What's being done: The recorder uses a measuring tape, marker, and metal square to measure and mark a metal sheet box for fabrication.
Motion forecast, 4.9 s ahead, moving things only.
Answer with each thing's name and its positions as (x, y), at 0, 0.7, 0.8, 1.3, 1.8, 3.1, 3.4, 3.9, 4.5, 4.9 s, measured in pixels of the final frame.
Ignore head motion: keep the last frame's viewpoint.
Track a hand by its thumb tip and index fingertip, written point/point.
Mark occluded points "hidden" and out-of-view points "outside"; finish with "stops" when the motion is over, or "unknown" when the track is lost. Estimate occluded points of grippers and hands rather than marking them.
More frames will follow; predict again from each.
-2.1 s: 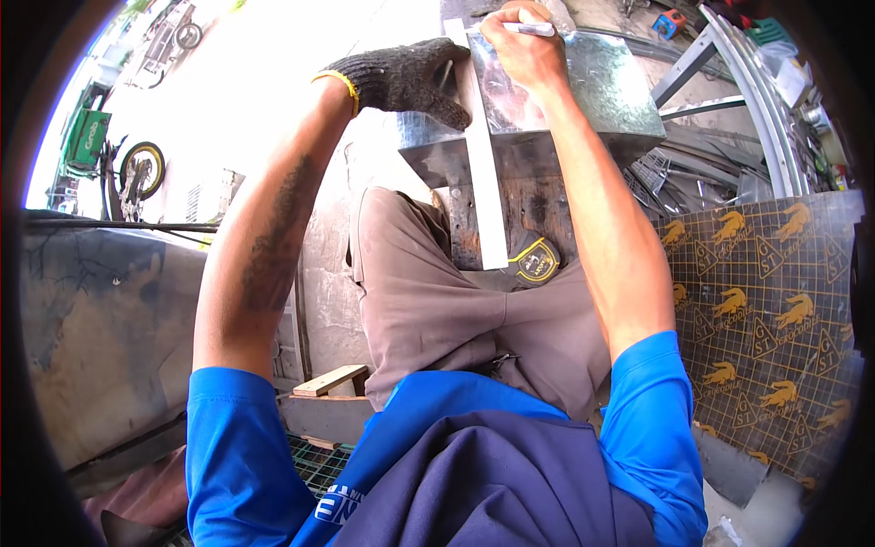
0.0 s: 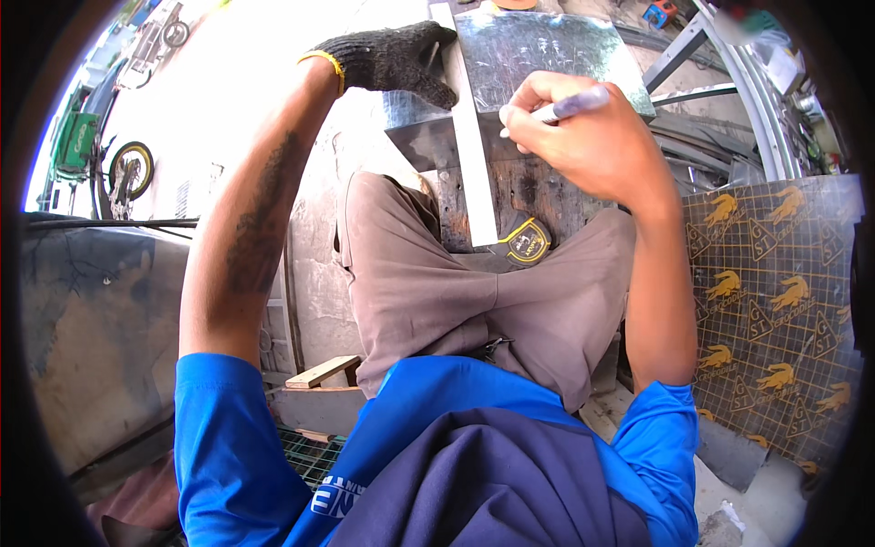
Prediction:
shiny sheet metal box: (520, 79) (509, 81) (515, 76) (508, 81) (520, 145) (531, 151) (525, 146) (542, 141) (533, 146) (532, 154)
flat steel ruler: hidden (594, 141) (643, 170) (674, 227) (676, 231) (765, 131) (768, 121) (772, 130) stops
white marker pen: (554, 112) (610, 271) (626, 283) (640, 296) (639, 298) (772, 158) (763, 151) (696, 173) (694, 179) (709, 177)
right hand: (510, 129)/(519, 129) (576, 255)/(602, 256) (597, 266)/(620, 272) (623, 267)/(637, 281) (622, 270)/(636, 281) (765, 142)/(777, 147) (759, 137)/(769, 141) (681, 125)/(667, 124) (683, 133)/(668, 140) (698, 127)/(681, 129)

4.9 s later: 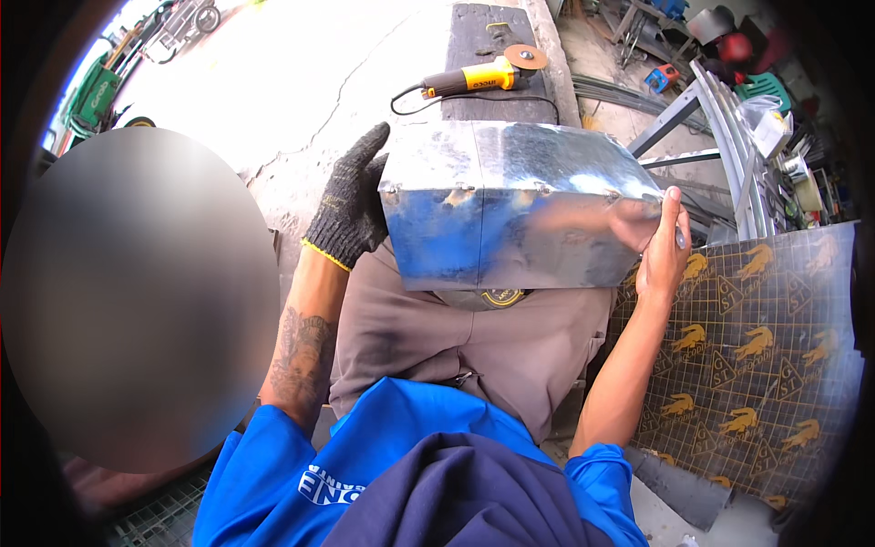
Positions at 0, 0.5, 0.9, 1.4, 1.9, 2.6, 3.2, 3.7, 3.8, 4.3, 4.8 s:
shiny sheet metal box: (520, 205) (515, 160) (509, 162) (511, 162) (522, 157) (520, 157) stops
white marker pen: (678, 235) (677, 224) (662, 229) (652, 236) (560, 213) (500, 284) (536, 313) (532, 302) (536, 297) (651, 235) (652, 213)
black and yellow tape measure: (502, 297) (502, 297) (502, 297) (502, 297) (502, 297) (496, 284) (495, 297) (475, 298) (475, 296) (403, 165) (381, 176)
left hand: (387, 124)/(423, 141) (388, 170)/(420, 126) (383, 173)/(418, 136) (397, 148)/(400, 118) (432, 116)/(432, 103) (433, 113)/(433, 103) (478, 309)/(468, 213) (488, 341)/(491, 248) (486, 338)/(495, 250) (419, 180)/(412, 158) (390, 171)/(416, 153)
right hand: (672, 190)/(658, 191) (656, 189)/(654, 190) (644, 193)/(646, 198) (651, 203)/(657, 208) (521, 194)/(568, 160) (474, 294)/(484, 271) (477, 317)/(515, 290) (487, 303)/(502, 270) (489, 299)/(506, 267) (627, 205)/(640, 198) (637, 194)/(647, 191)

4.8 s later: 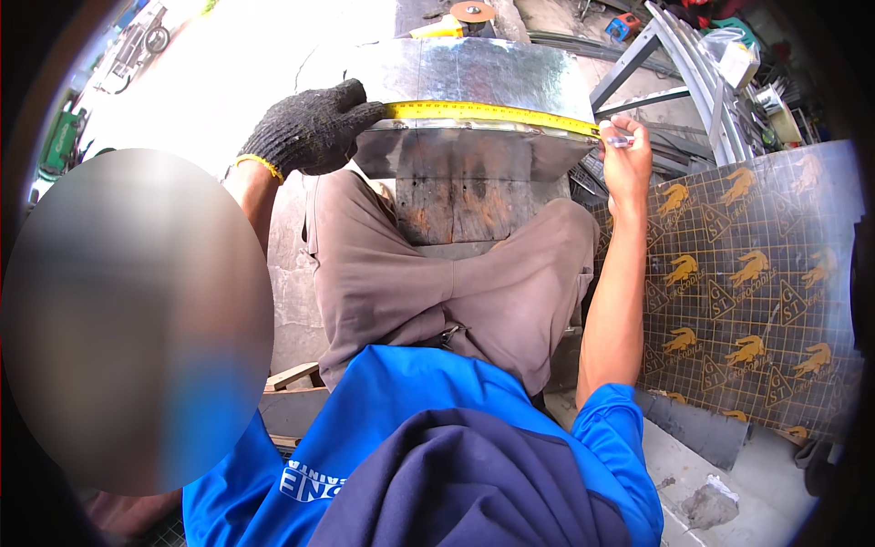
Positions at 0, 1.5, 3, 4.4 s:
white marker pen: (619, 141) (641, 109) (573, 68) (576, 66)
black and yellow tape measure: (335, 141) (321, 156) (323, 160) (320, 165)
left hand: (344, 135)/(368, 113) (343, 120)/(338, 116) (377, 119)/(357, 123) (364, 127)/(351, 120)
right hand: (601, 123)/(611, 121) (623, 80)/(612, 72) (523, 72)/(547, 102) (521, 73)/(547, 102)

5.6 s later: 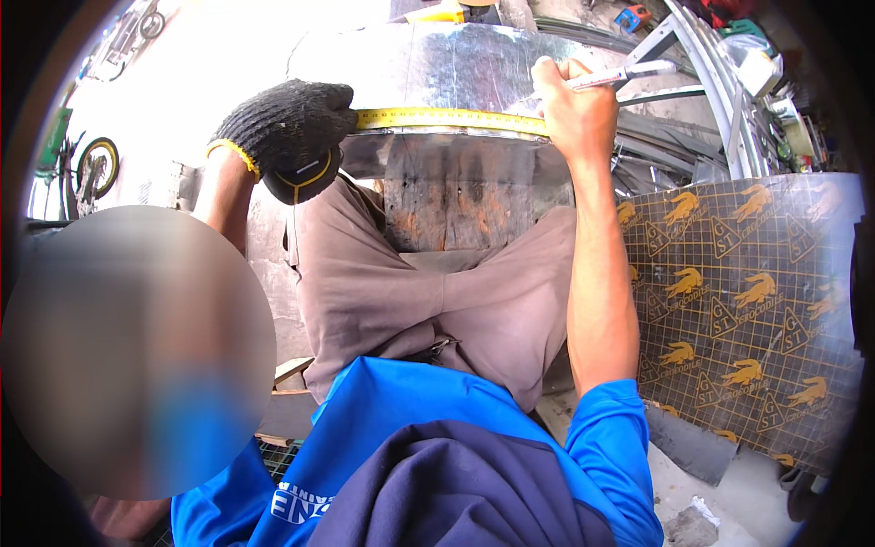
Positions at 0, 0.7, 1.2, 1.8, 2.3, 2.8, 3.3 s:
white marker pen: (612, 77) (607, 255) (589, 254) (587, 253) (593, 259) stops
left hand: (356, 118)/(338, 115) (357, 122)/(339, 117) (346, 131)/(336, 126) (350, 125)/(323, 129) (348, 136)/(346, 126) (357, 117)/(342, 122) (356, 122)/(338, 126)
right hand: (540, 64)/(549, 94) (623, 204)/(613, 192) (593, 204)/(578, 200) stops

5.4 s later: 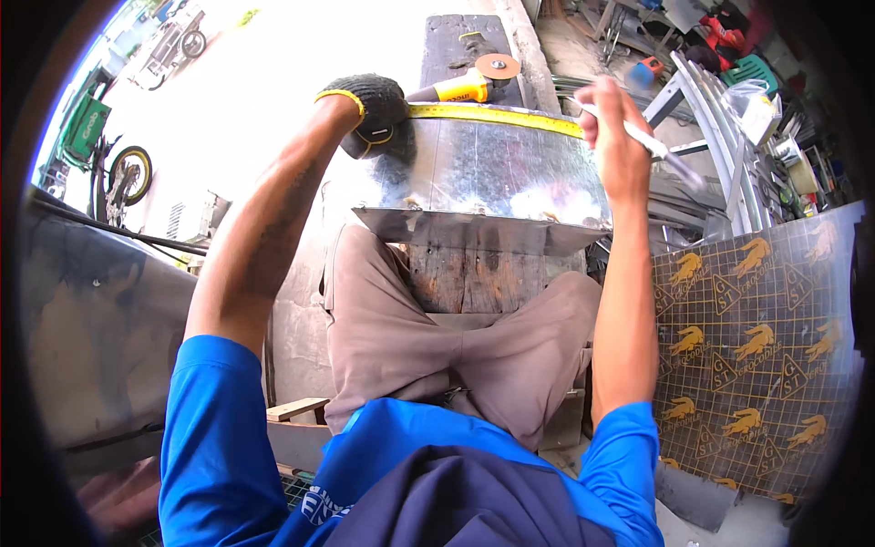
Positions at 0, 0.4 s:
white marker pen: (640, 137) (581, 74)
right hand: (608, 94)/(585, 110) (531, 58)/(531, 83)

